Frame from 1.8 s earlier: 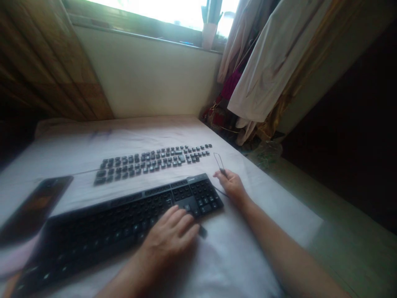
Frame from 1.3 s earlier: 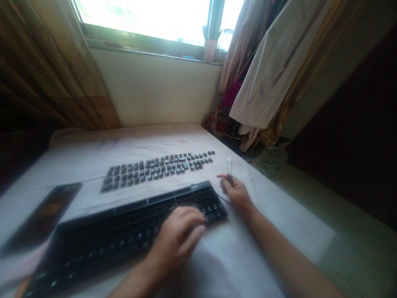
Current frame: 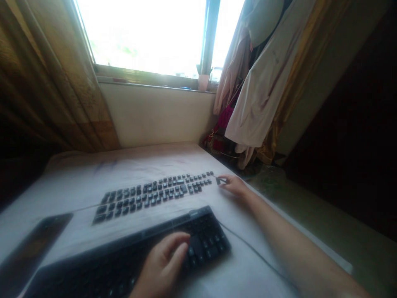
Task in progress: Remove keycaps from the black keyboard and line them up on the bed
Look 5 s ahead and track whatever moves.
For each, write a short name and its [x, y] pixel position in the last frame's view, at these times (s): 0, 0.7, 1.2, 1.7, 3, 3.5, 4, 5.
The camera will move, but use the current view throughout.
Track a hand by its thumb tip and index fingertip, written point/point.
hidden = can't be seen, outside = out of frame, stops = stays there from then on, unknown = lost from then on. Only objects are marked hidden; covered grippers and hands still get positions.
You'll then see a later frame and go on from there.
wire keycap puller: [222, 181] [223, 180] [223, 178] [232, 195] hidden [153, 267] [151, 266] outside
left hand: [188, 244]/[190, 240] [186, 245]/[190, 241] [186, 245]/[189, 240] [98, 262]/[105, 248] [14, 287]/[43, 269] [16, 283]/[41, 269] [28, 284]/[45, 265] outside/[54, 270]

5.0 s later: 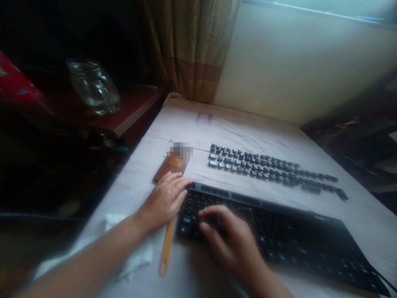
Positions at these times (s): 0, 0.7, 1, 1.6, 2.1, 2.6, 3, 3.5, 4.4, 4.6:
wire keycap puller: [214, 219] [212, 218] [224, 211] [227, 213] [223, 209] [217, 206] [223, 171] [222, 171] [256, 193] [277, 188]
wide black keycap: [188, 219] [187, 218] [193, 214] [200, 207] [199, 200] [197, 199] [211, 168] [211, 170] [213, 167] [213, 167]
left hand: [184, 191]/[195, 182] [188, 192]/[195, 181] [187, 192]/[194, 181] [200, 212]/[200, 204] [197, 204]/[197, 194] [195, 203]/[197, 194] [189, 192]/[193, 178] [187, 191]/[193, 186] [184, 219]/[189, 213] [185, 212]/[189, 211]
right hand: [205, 223]/[201, 217] [202, 219]/[199, 216] [209, 214]/[207, 212] [215, 211]/[213, 207] [222, 211]/[213, 214] [208, 207]/[203, 201] [219, 174]/[216, 169] [219, 174]/[216, 169] [242, 190]/[237, 191] [261, 182]/[248, 196]

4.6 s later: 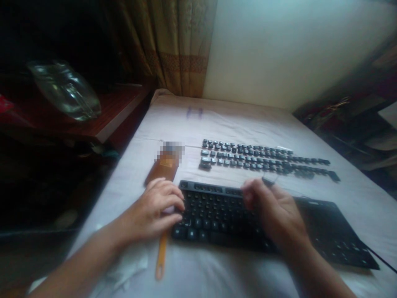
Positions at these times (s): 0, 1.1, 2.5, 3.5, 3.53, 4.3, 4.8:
wire keycap puller: [267, 182] [218, 220] [227, 204] [236, 211] [237, 214] [213, 222] [230, 188]
small black keycap: hidden [196, 223] [201, 215] [203, 206] [205, 207] [196, 212] [214, 183]
left hand: [178, 214]/[182, 213] [176, 198]/[183, 184] [179, 202]/[184, 183] [192, 218]/[196, 213] [192, 218]/[196, 212] [192, 214]/[198, 208] [190, 210]/[195, 195]
right hand: [250, 177]/[240, 192] [207, 221]/[200, 222] [214, 207]/[208, 213] [225, 210]/[215, 212] [225, 210]/[215, 214] [201, 219]/[198, 211] [218, 188]/[214, 183]

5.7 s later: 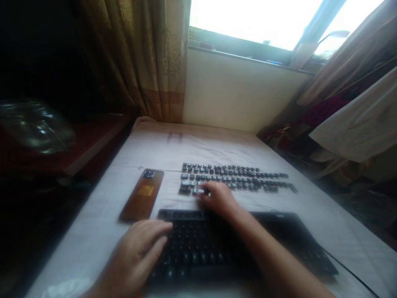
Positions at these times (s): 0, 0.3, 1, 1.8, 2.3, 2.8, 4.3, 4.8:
wire keycap puller: [204, 190] [195, 196] [239, 215] [207, 250] [195, 251] [208, 259] [193, 264] [193, 258]
small black keycap: hidden hidden hidden hidden [181, 261] [185, 260] [178, 257] [177, 251]
left hand: [160, 238]/[171, 226] [160, 237]/[169, 226] [157, 232]/[167, 222] [158, 231]/[168, 218] [158, 231]/[169, 216] [159, 233]/[169, 212] [178, 264]/[177, 259] [178, 259]/[179, 255]
right hand: [199, 193]/[196, 187] [192, 199]/[185, 191] [238, 193]/[220, 210] [194, 255]/[191, 262] [184, 253]/[185, 266] [197, 258]/[190, 263] [184, 266]/[181, 256] [186, 256]/[179, 256]

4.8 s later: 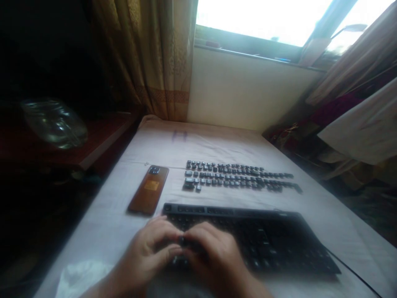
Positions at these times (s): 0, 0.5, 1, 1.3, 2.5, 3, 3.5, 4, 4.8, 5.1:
wire keycap puller: [196, 248] [215, 191] [212, 189] [214, 188] [224, 234] [213, 244] [216, 246] [233, 230] [220, 270] [222, 273]
small black keycap: [181, 240] [207, 189] stops
small black keycap: hidden hidden hidden hidden hidden [198, 249] [198, 249] [205, 240] [186, 254] [185, 256]
left hand: [182, 247]/[183, 244] [174, 237]/[179, 226] [173, 236]/[179, 226] [172, 235]/[178, 225] [170, 229]/[176, 210] [170, 228]/[176, 211] [170, 228]/[175, 211] [170, 228]/[176, 211] [188, 258]/[189, 251] [185, 257]/[188, 253]
right hand: [190, 246]/[183, 244] [211, 192]/[208, 187] [208, 191]/[205, 187] [209, 190]/[206, 185] [213, 239]/[210, 240] [202, 246]/[198, 250] [205, 244]/[201, 248] [223, 231]/[219, 231] [205, 270]/[197, 268] [208, 273]/[198, 272]

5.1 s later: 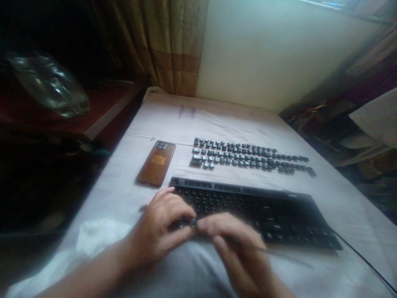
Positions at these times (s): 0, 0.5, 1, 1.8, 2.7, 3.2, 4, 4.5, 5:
wire keycap puller: [231, 240] [240, 235] [216, 230] [235, 176] [226, 168] [283, 191] [235, 210] [226, 217] [230, 221]
small black keycap: [193, 223] [192, 222] [196, 220] [222, 171] [217, 166] stops
left hand: [192, 224]/[195, 221] [192, 222]/[190, 220] [193, 224]/[198, 214] [184, 218]/[190, 199] [177, 213]/[191, 203] [189, 222]/[196, 201] [188, 233]/[198, 202] stops
right hand: [216, 238]/[207, 238] [225, 232]/[217, 229] [199, 227]/[198, 219] [224, 177]/[220, 172] [221, 169]/[218, 164] [297, 172]/[258, 190] [222, 211]/[218, 214] [215, 217]/[214, 223] [218, 217]/[214, 221]

